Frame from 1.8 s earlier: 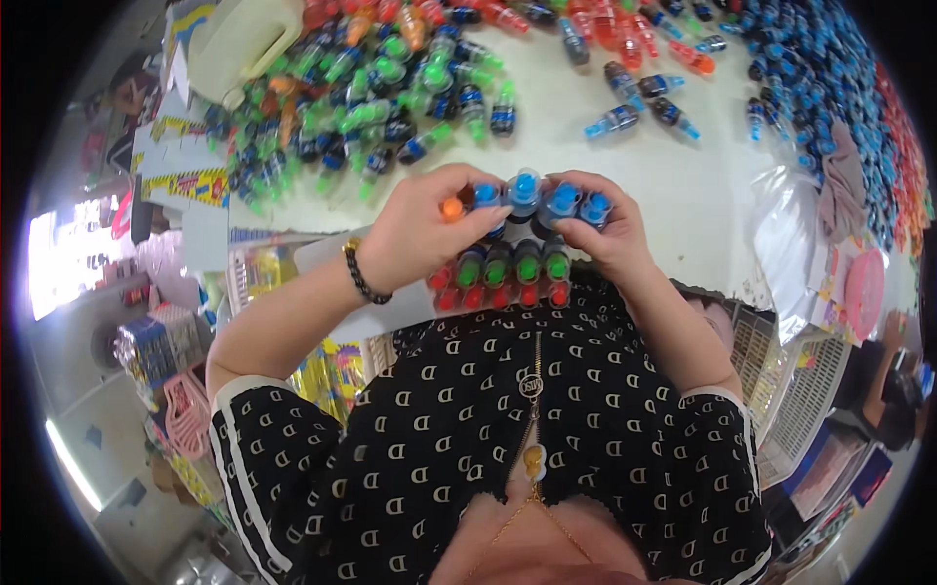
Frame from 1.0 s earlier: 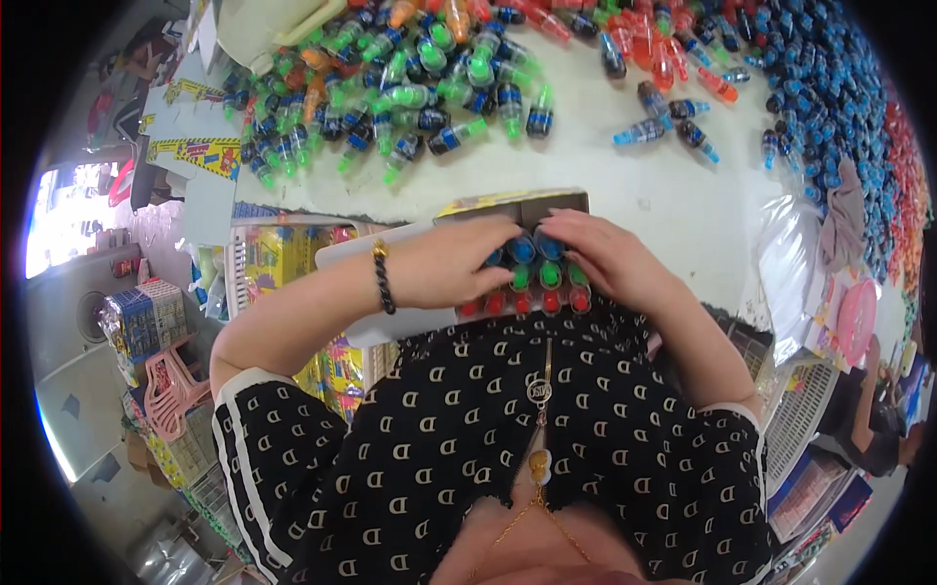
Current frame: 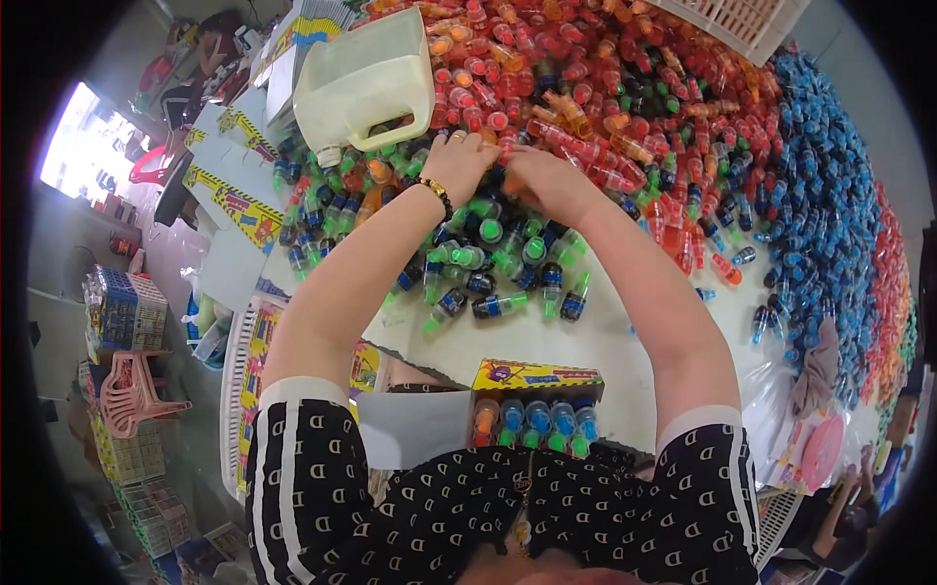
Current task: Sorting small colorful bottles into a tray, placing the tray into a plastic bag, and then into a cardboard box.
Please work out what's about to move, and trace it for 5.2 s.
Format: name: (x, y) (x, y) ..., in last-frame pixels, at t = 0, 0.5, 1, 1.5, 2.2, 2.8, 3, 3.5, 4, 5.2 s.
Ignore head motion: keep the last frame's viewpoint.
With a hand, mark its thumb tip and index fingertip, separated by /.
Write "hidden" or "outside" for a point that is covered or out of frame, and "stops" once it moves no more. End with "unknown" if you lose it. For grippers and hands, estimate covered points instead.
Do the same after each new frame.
yellow cardboard display box: (536, 407) (536, 407) (536, 407) (536, 407) (536, 407) (536, 407) (536, 407) (536, 407) (529, 403) (571, 401)
row of blue and orange bottles: (536, 418) (536, 418) (536, 418) (536, 418) (536, 418) (536, 418) (536, 418) (536, 418) (536, 418) (627, 420)
bunch of small orange bottles: (495, 158) (482, 163) (371, 178) (373, 197) (528, 389) (547, 370) (543, 370) (531, 370) (520, 370) hidden
pair of small orange bottles: hidden (573, 113) (556, 106) (628, 146) (569, 379) (600, 378) (612, 365) (587, 365) (567, 369) (623, 386)
left hand: (476, 163)/(490, 149) (458, 123)/(480, 146) (389, 163)/(381, 166) (375, 175)/(377, 173) (529, 397)/(540, 373) (559, 377)/(566, 343) (581, 379)/(581, 353) (583, 375)/(571, 363) (510, 312)/(512, 291) (570, 426)/(588, 410)
right hand: (525, 174)/(519, 166) (617, 121)/(620, 106) (573, 108)/(574, 96) (616, 134)/(625, 109) (566, 399)/(561, 360) (604, 362)/(598, 335) (641, 342)/(638, 308) (613, 360)/(605, 335) (578, 380)/(574, 339) (769, 419)/(770, 420)

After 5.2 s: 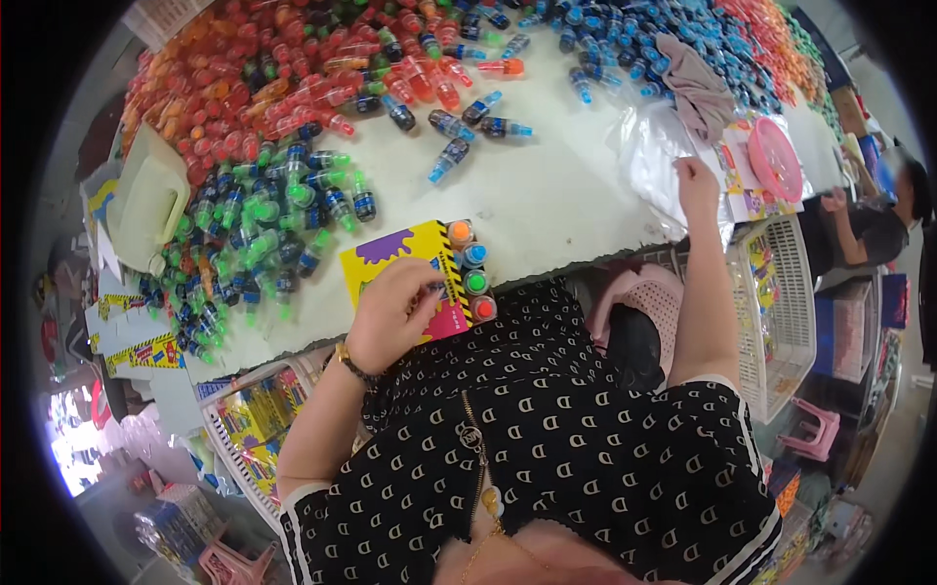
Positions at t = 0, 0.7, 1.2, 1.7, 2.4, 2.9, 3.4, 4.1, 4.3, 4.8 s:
yellow cardboard display box: (417, 281) (400, 299) (400, 299) (400, 299) (400, 299) (400, 299) (410, 289) (414, 317) (414, 320) (423, 312)
row of blue and orange bottles: (473, 256) hidden hidden (465, 263) (465, 263) (465, 263) (465, 259) (461, 280) (460, 284) (471, 276)
pair of small orange bottles: (460, 233) hidden hidden hidden (463, 234) (463, 234) (467, 232) (459, 253) (458, 254) (463, 247)
clear plastic bag: (662, 168) (314, 255) (294, 269) (316, 259) (288, 200) (389, 165) (394, 179) (388, 235) (392, 246) (410, 282)
left hand: (434, 302)/(437, 276) (307, 244)/(326, 247) (295, 253)/(315, 256) (346, 279)/(338, 280) (225, 271)/(217, 250) (353, 260)/(357, 253) (366, 272)/(362, 263) (379, 342)/(378, 326) (384, 357)/(383, 338) (403, 405)/(403, 389)
right hand: (679, 161)/(682, 162) (382, 265)/(364, 242) (382, 246)/(374, 235) (368, 217)/(372, 196) (504, 68)/(489, 77) (504, 222)/(490, 202) (494, 238)/(484, 219) (503, 273)/(495, 263) (506, 283)/(501, 276) (536, 333)/(532, 328)

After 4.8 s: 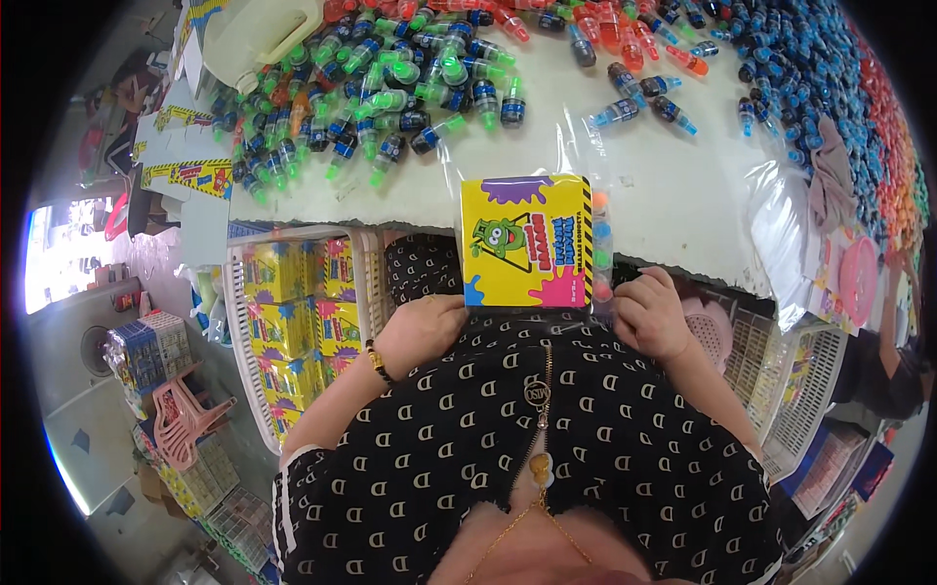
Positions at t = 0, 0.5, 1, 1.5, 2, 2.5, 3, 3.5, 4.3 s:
yellow cardboard display box: (531, 243) (528, 234) (404, 254) (294, 391) (302, 287) (324, 268) stops
row of blue and orange bottles: (602, 231) (595, 213) (413, 214) hidden hidden hidden hidden hidden hidden
pair of small orange bottles: (599, 200) (592, 181) (420, 163) hidden hidden hidden hidden hidden hidden
clear plastic bag: (527, 208) (531, 212) (407, 239) (290, 386) (300, 298) (323, 270) stops
yellow cardboard display box: (190, 175) (190, 175) hidden hidden hidden hidden (184, 183) (110, 199) (503, 188)
left hand: (454, 324)/(461, 309) (496, 256)/(509, 251) (399, 294)/(417, 255) (310, 386)/(320, 367) (321, 262)/(336, 253) (339, 266)/(310, 256) (213, 184)/(215, 195) (161, 184)/(157, 193) (409, 123)/(408, 92)
right hand: (618, 313)/(618, 307) (600, 283)/(610, 282) (604, 271)/(598, 259) (583, 224)/(571, 214) (590, 230)/(577, 222) (583, 228)/(571, 223) (583, 237)/(576, 231) (582, 240)/(573, 231) (567, 197)/(553, 157)

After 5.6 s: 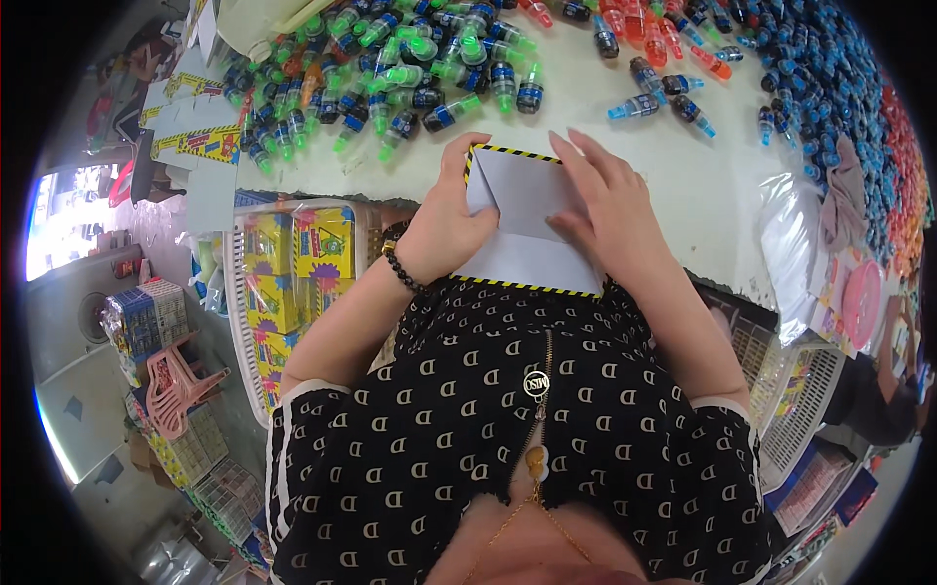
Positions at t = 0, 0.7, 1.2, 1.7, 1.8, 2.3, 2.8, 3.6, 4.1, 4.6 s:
yellow cardboard display box: (530, 222) (490, 178) (534, 205) (530, 219) (541, 218) (541, 221) (540, 186) (534, 179) (542, 170) (533, 157)
left hand: (492, 212)/(487, 136) (501, 193)/(496, 118) (550, 211)/(550, 144) (490, 173)/(482, 154) (497, 171)/(489, 153) (499, 177)/(498, 165) (508, 156)/(500, 139) (524, 153)/(511, 129) (528, 148)/(513, 122) (529, 134)/(511, 113)
right hand: (567, 217)/(556, 141) (608, 213)/(625, 151) (613, 193)/(601, 156) (562, 208)/(533, 173) (542, 222)/(514, 194) (583, 35)/(574, 21) outside outside outside outside

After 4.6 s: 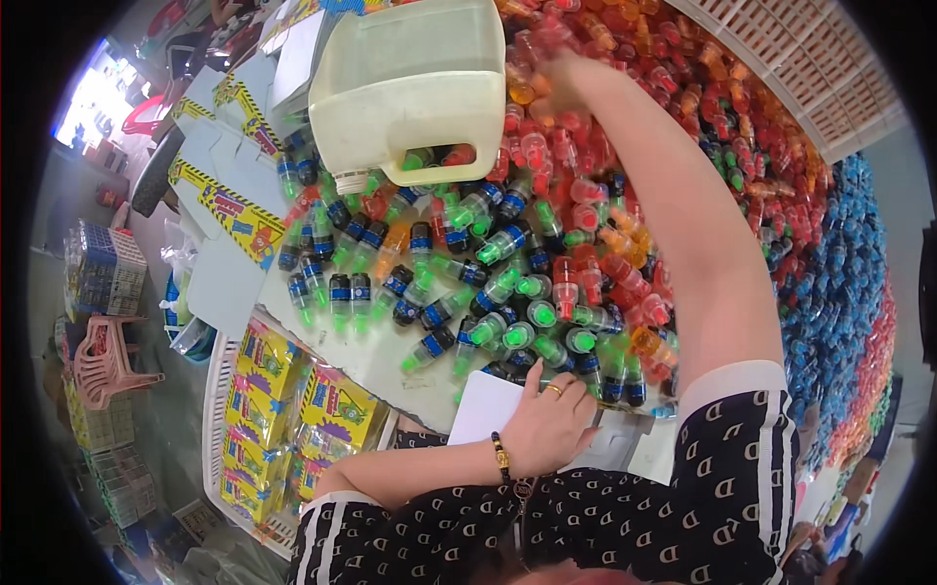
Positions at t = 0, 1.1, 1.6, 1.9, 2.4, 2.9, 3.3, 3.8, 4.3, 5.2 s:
yellow cardboard display box: (586, 442) (586, 447) (590, 444) (589, 445) (580, 468) (579, 483) stops
heap of orange and red bottles: (545, 91) (648, 171) (686, 215) (678, 228) (723, 309) stops
pair of small red bottles: hidden hidden hidden hidden hidden hidden hidden hidden (628, 277) (645, 310)
left hand: (594, 429)/(588, 403) (587, 425)/(586, 399) (579, 412)/(579, 389) (575, 412)/(575, 389) (574, 441)/(572, 417) (555, 416)/(570, 387) (528, 341)/(536, 316) (630, 305)/(640, 301) (624, 289)/(622, 283) (677, 348)/(660, 341)
right hand: (550, 116)/(542, 86) (615, 211)/(608, 186) (726, 240)/(747, 222) (711, 229)/(734, 208) (610, 451)/(614, 427) outside outside (689, 325)/(704, 309) (708, 315)/(718, 306) (749, 335)/(749, 330)

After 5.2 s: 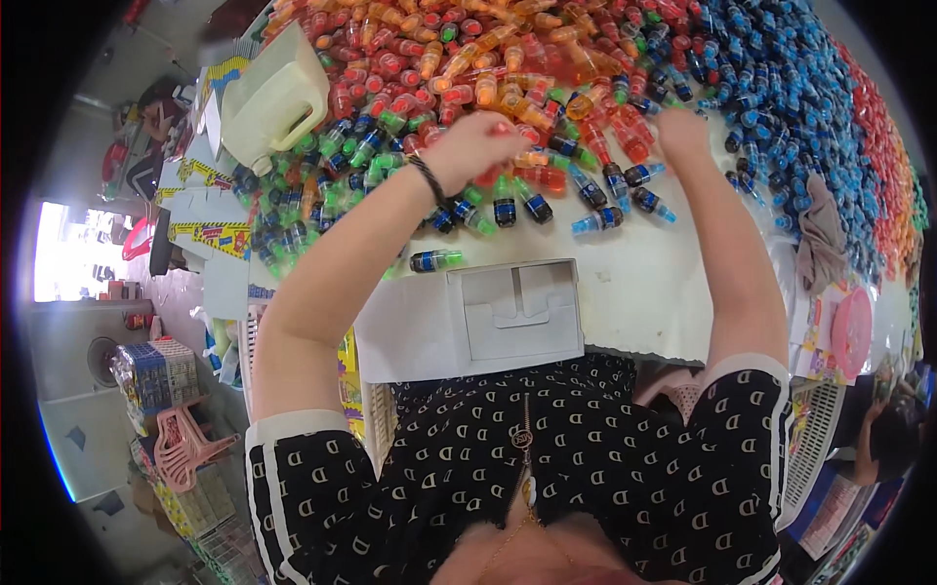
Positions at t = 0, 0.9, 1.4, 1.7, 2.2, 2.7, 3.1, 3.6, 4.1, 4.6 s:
bunch of small red bottles: (653, 132) (628, 229) (615, 246) (556, 296) (537, 360) (531, 356) (522, 369) (534, 359) stops
pair of small red bottles: (501, 140) (515, 155) (558, 161) (521, 192) (514, 367) (511, 357) (478, 372) (475, 359) stops
small red bottle: hidden hidden hidden hidden hidden hidden hidden (538, 138) (445, 119) (456, 249)
dark bottle with green cap: hidden hidden hidden hidden (526, 203) (526, 203) (526, 203) (526, 203) (500, 210) (461, 220)
left hand: (526, 145)/(517, 152) (520, 173)/(521, 172) (550, 169)/(547, 161) (526, 203)/(508, 195) (514, 383)/(521, 357) (501, 353)/(522, 335) (508, 348)/(528, 332) (528, 147)/(536, 127) (457, 101)/(465, 107) (448, 268)/(448, 250)
right hand: (668, 126)/(669, 124) (636, 223)/(639, 204) (623, 245)/(627, 226) (567, 297)/(569, 277) (546, 379)/(530, 359) (527, 377)/(517, 358) (556, 379)/(538, 354) (547, 189)/(551, 169) (501, 196)/(519, 171) (485, 235)/(468, 234)

